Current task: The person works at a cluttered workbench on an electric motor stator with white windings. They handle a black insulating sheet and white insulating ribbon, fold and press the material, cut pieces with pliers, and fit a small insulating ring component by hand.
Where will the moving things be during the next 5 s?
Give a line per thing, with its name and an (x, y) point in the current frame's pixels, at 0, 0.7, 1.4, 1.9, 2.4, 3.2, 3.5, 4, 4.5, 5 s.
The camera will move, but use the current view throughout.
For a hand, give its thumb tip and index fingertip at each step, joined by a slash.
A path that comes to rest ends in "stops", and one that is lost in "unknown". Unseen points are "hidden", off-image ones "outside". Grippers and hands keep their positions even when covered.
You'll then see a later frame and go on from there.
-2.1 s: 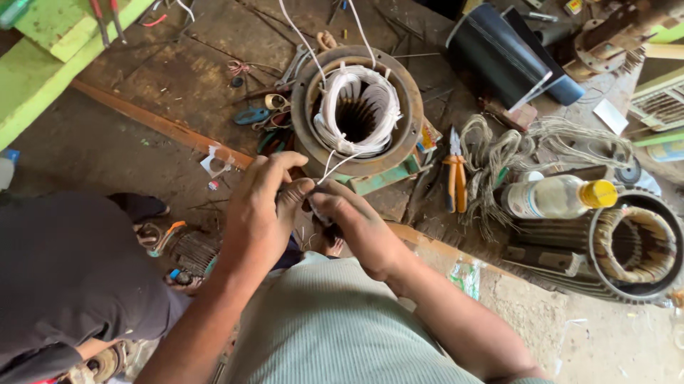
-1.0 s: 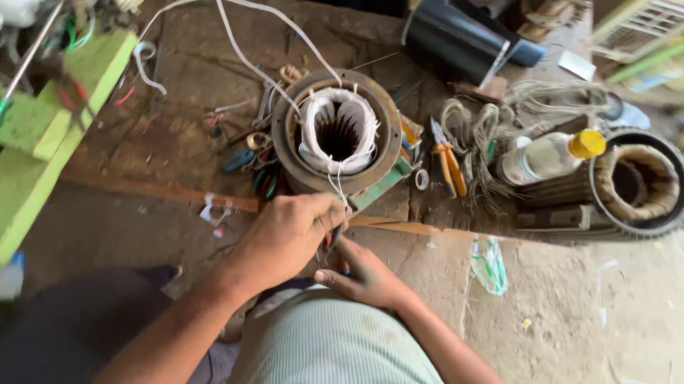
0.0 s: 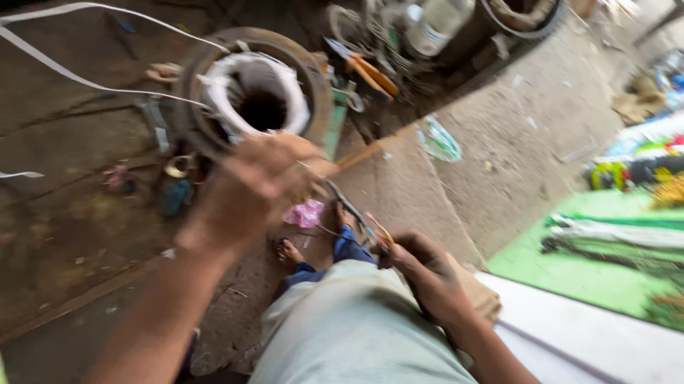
long white insulated lead wire: (83, 82) (28, 120) (144, 294) (77, 18) outside (390, 161) (379, 260) (367, 268) (370, 277) (295, 203)
black-sleeved lead with coiled red and yellow wires: (363, 224) (382, 214) (369, 226) (362, 224) (363, 220) (356, 221) (351, 224) (339, 221) (336, 211) (307, 186)
left hand: (308, 164)/(330, 164) (77, 91)/(110, 107) (225, 164)/(213, 140) (252, 126)/(268, 57) outside (272, 130)/(303, 136) (282, 153)/(304, 159) (290, 158)/(294, 167) (291, 158)/(300, 164) (332, 240)/(344, 227)
right hand: (396, 253)/(382, 249) (409, 219)/(397, 219) (388, 232)/(382, 228) (381, 232)/(376, 228) (385, 236)/(380, 229) (370, 225)/(363, 220) (358, 233)/(351, 221) (344, 229)/(338, 219) (348, 221)/(344, 217) (358, 235)/(358, 229)

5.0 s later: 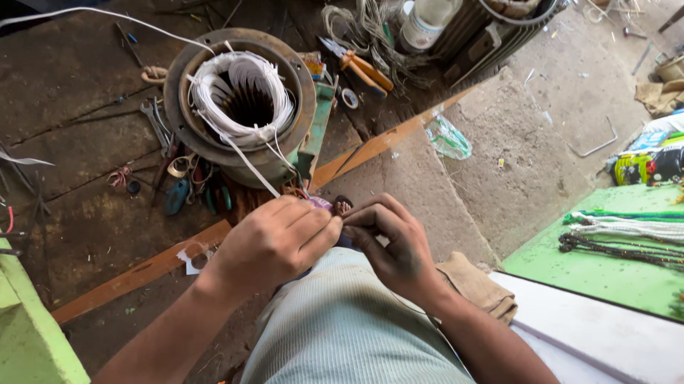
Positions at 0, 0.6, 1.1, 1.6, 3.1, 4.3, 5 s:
long white insulated lead wire: (276, 194) (299, 206) (274, 206) (259, 161) (310, 152) (330, 195) (341, 202)
flat steel knife blade: hidden hidden hidden hidden (298, 155) (323, 173) (311, 185)
left hand: (322, 232)/(333, 219) (278, 203)/(276, 213) (257, 215)/(250, 193) (237, 171)/(227, 168) (284, 174)/(286, 171) (299, 211)/(275, 238) (304, 217)/(290, 231)
right hand: (349, 228)/(348, 222) (391, 223)/(394, 218) (278, 39)/(266, 29) (267, 40)/(239, 52) (315, 175)/(287, 152) (344, 221)/(334, 173) (314, 216)/(301, 178)

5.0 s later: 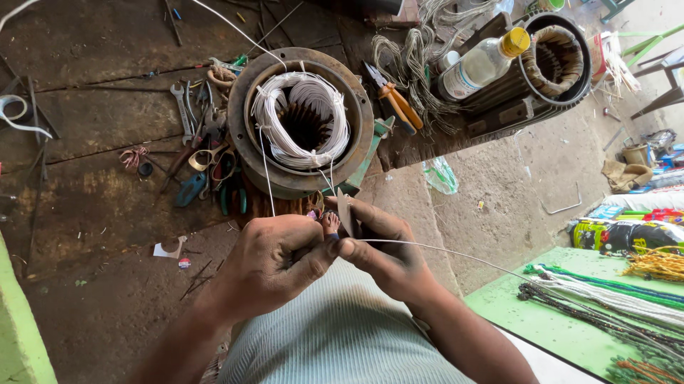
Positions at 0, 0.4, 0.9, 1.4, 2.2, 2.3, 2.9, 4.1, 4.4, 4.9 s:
long white insulated lead wire: (374, 241) (396, 264) (262, 199) (359, 235) (373, 234) (375, 234) (275, 205) (371, 246) (348, 244) (343, 243)
flat steel knife blade: (345, 217) (365, 251) (487, 234) (385, 229) (359, 243) (358, 243) (410, 276) (517, 253) (377, 269) (354, 274)
left hand: (338, 251)/(319, 259) (352, 279)/(347, 266) (323, 260)/(288, 270) (341, 247)/(307, 254) (342, 250)/(313, 252) (341, 250)/(311, 253) (356, 268)/(327, 263) (310, 239)/(269, 256) (321, 249)/(280, 257) (334, 256)/(296, 260)
right hand: (346, 250)/(332, 205) (380, 276)/(345, 245) (459, 250)/(438, 210) (386, 268)/(352, 237) (373, 262)/(342, 242) (370, 262)/(341, 243) (424, 293)/(407, 269) (472, 266)/(457, 230) (386, 280)/(370, 240) (366, 283)/(345, 252)

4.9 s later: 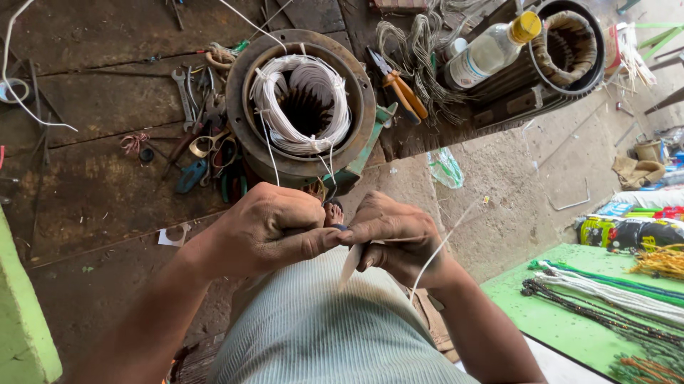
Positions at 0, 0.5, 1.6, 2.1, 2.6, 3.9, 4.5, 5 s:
long white insulated lead wire: (342, 230) (374, 244) (396, 222) (391, 187) (390, 199) (361, 221) (364, 211) (378, 199)
flat steel knife blade: (353, 261) (420, 231) (513, 174) (404, 190) (491, 171) (413, 237) (383, 187) (439, 184)
left hand: (332, 242)/(294, 247) (337, 240)/(285, 237) (374, 229)/(318, 237) (381, 201)/(368, 197) (381, 215)/(361, 209) (367, 226)/(338, 227) (359, 221)/(354, 222) (372, 214)/(339, 229)
right hand: (364, 271)/(344, 239) (430, 242)/(414, 211) (489, 185)/(481, 168) (434, 208)/(385, 187) (498, 178)/(462, 150) (435, 243)/(402, 219) (398, 206)/(366, 176) (449, 192)/(419, 164)

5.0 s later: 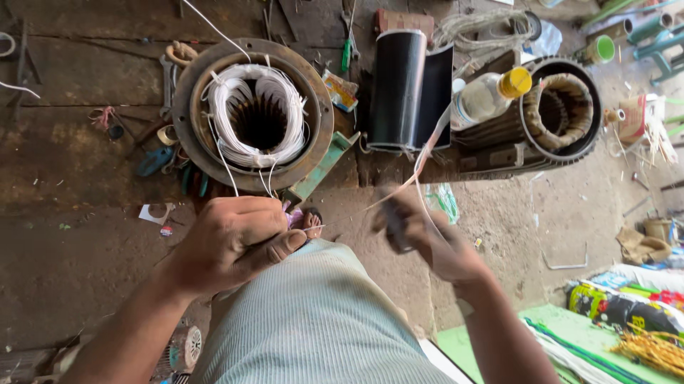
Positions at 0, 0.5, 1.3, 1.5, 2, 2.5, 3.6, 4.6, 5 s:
long white insulated lead wire: (315, 227) (328, 227) (355, 196) (332, 218) (348, 213) (340, 220) (334, 216) (325, 215) (344, 216)
flat steel knife blade: (393, 224) (352, 238) (336, 180) (336, 197) (401, 175) (372, 185) (357, 231) (341, 188) (428, 175)
left hand: (303, 242)/(270, 249) (313, 238)/(279, 245) (334, 231)/(307, 221) (337, 234)/(312, 225) (339, 231)/(308, 230) (310, 233)/(302, 226) (314, 230)/(285, 236) (304, 230)/(298, 226) (318, 230)/(308, 224)
right hand: (400, 235)/(380, 199) (360, 258)/(343, 224) (336, 208)/(319, 160) (343, 214)/(316, 179) (411, 195)/(378, 157) (388, 201)/(359, 170) (377, 237)/(355, 210) (348, 208)/(322, 176) (439, 178)/(410, 151)

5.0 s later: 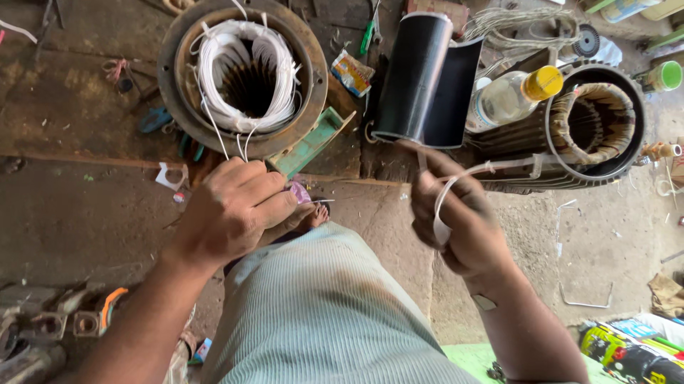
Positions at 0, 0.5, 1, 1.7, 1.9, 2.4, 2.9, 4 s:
long white insulated lead wire: (326, 201) (388, 177) (329, 158) (290, 154) (282, 153) (261, 178) (281, 201) (252, 193)
flat steel knife blade: (424, 171) (455, 146) (412, 185) (307, 176) (382, 134) (312, 174) (299, 194) (369, 205)
left hand: (297, 211)/(288, 203) (351, 195)/(360, 180) (301, 184)/(293, 178) (268, 176)/(274, 182) (249, 168)/(254, 179) (236, 177)/(249, 190) (261, 215)/(258, 207) (233, 200)/(239, 201)
right hand: (433, 175)/(410, 143) (448, 159)/(441, 126) (407, 173)/(390, 151) (324, 193)/(310, 159) (377, 160)/(362, 114) (323, 190)/(314, 162) (294, 213)/(299, 177) (336, 212)/(337, 190)

